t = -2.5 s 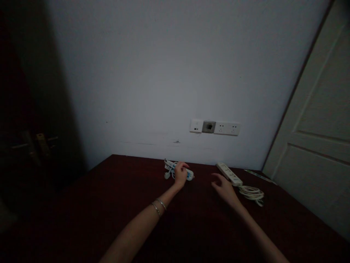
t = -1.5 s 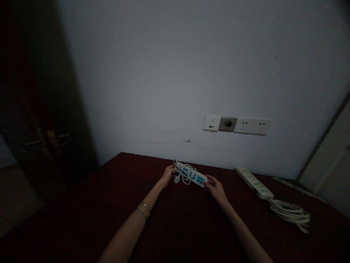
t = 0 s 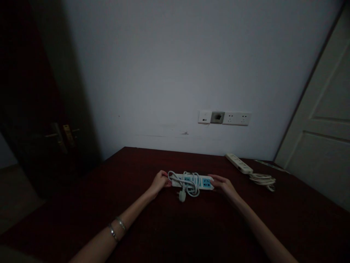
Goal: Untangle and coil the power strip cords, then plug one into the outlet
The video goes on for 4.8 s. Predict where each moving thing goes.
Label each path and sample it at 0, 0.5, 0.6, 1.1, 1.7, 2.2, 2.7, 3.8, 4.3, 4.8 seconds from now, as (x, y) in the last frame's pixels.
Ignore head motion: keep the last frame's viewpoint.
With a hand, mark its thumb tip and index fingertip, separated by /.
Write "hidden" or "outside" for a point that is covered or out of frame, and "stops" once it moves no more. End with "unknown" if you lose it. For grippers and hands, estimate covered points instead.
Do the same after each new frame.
left hand: (170, 180)/(167, 175) (173, 183)/(176, 177) (176, 186)/(181, 178) (180, 182)/(183, 180) (180, 177)/(181, 176) (181, 174)/(181, 175) (180, 170)/(182, 173) (178, 169)/(180, 167) (180, 174)/(181, 172) (179, 181)/(180, 176)
right hand: (210, 180)/(208, 176) (212, 183)/(209, 178) (213, 179)/(211, 174) (187, 171)/(182, 171) (186, 178)/(182, 177) (187, 174)/(186, 174) (191, 171)/(191, 171) (196, 165)/(196, 167) (200, 161)/(201, 163) (202, 159)/(203, 161)

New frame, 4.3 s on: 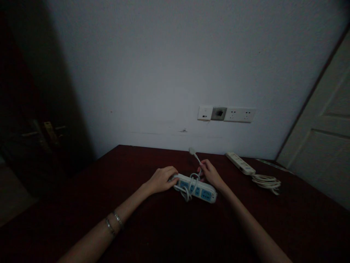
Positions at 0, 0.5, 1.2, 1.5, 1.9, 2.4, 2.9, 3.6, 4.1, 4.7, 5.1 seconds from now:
white power strip with blue sockets and cord: (194, 188) (190, 186) (167, 160) (170, 160) (177, 178) (178, 179) (178, 180) (175, 181) (173, 181) (179, 182) (182, 184)
left hand: (177, 179)/(178, 176) (176, 186)/(177, 180) (167, 163)/(167, 167) (170, 166)/(172, 169) (177, 178)/(174, 184) (177, 181)/(173, 188) (178, 183)/(172, 190) (177, 180)/(166, 192) (187, 152)/(188, 159) (201, 155)/(202, 161) (202, 156)/(204, 160)
right hand: (200, 163)/(201, 165) (201, 161)/(203, 163) (238, 140)/(240, 141) (249, 140)/(251, 139) (240, 138)/(241, 138) (229, 140)/(231, 138) (222, 142)/(223, 141) (215, 145)/(217, 144) (215, 145)/(217, 143) (220, 139)/(218, 145) (220, 140)/(218, 145)

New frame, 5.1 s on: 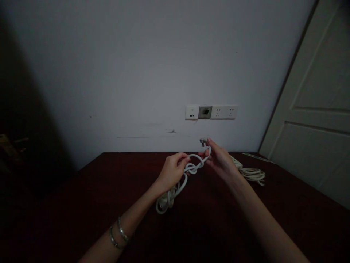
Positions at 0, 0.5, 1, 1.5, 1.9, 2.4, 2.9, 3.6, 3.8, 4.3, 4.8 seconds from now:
left hand: (190, 158)/(192, 162) (182, 154)/(184, 156) (181, 154)/(183, 156) (179, 153)/(180, 155) (179, 153)/(180, 154) (180, 154)/(182, 156) (179, 154)/(181, 156) (181, 155)/(183, 158) (182, 156)/(184, 156) (191, 162)/(191, 165) (186, 159)/(184, 161)
right hand: (206, 140)/(205, 145) (214, 137)/(211, 140) (211, 140)/(207, 143) (206, 145)/(201, 150) (198, 155)/(197, 150) (199, 148)/(197, 148) (198, 152)/(195, 150) (197, 156)/(194, 156) (199, 156)/(195, 156) (201, 163)/(199, 168) (193, 157)/(189, 157)

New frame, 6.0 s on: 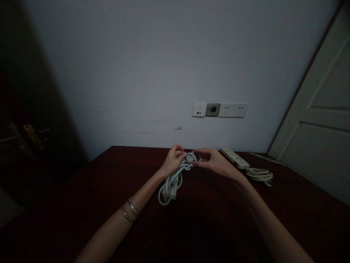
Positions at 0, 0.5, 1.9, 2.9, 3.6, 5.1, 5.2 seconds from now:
left hand: (189, 154)/(182, 151) (188, 156)/(187, 151) (188, 161)/(184, 157) (186, 154)/(187, 158) (185, 148)/(185, 153) (186, 157)/(189, 161) (185, 156)/(189, 160)
right hand: (194, 164)/(190, 155) (194, 161)/(192, 146) (205, 145)/(206, 144) (204, 146)/(204, 142) (205, 144)/(207, 143) (196, 151)/(199, 147) (199, 148)/(200, 145)

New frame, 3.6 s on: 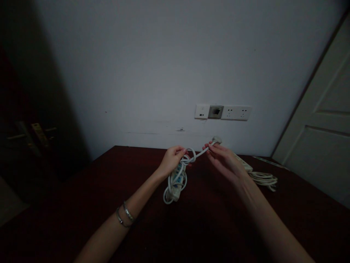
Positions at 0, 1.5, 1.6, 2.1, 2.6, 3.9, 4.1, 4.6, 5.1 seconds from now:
left hand: (188, 149)/(188, 154) (190, 159)/(192, 162) (189, 157)/(192, 161) (193, 157)/(194, 161) (192, 155)/(195, 157) (191, 154)/(192, 157) (190, 152)/(192, 156) (191, 156)/(193, 158) (190, 158)/(191, 158)
right hand: (209, 146)/(211, 145) (200, 152)/(203, 149) (203, 150)/(204, 146) (204, 148)/(205, 149) (202, 149)/(204, 150) (202, 150)/(200, 144) (204, 145)/(201, 143) (209, 143)/(208, 145) (199, 152)/(200, 162)

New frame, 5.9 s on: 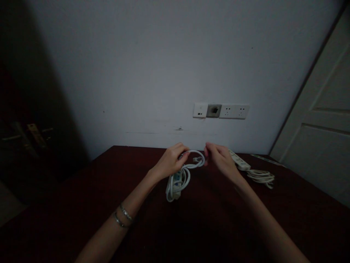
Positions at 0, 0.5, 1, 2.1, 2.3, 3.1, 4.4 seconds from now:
left hand: (189, 154)/(190, 156) (188, 154)/(189, 155) (193, 159)/(193, 161) (178, 151)/(179, 156) (178, 148)/(177, 155) (187, 168)/(188, 171) (190, 165)/(191, 169)
right hand: (207, 144)/(207, 157) (200, 154)/(206, 162) (201, 151)/(202, 151) (198, 162)/(195, 159) (198, 161)/(193, 158) (194, 160)/(193, 161) (196, 156)/(195, 157)

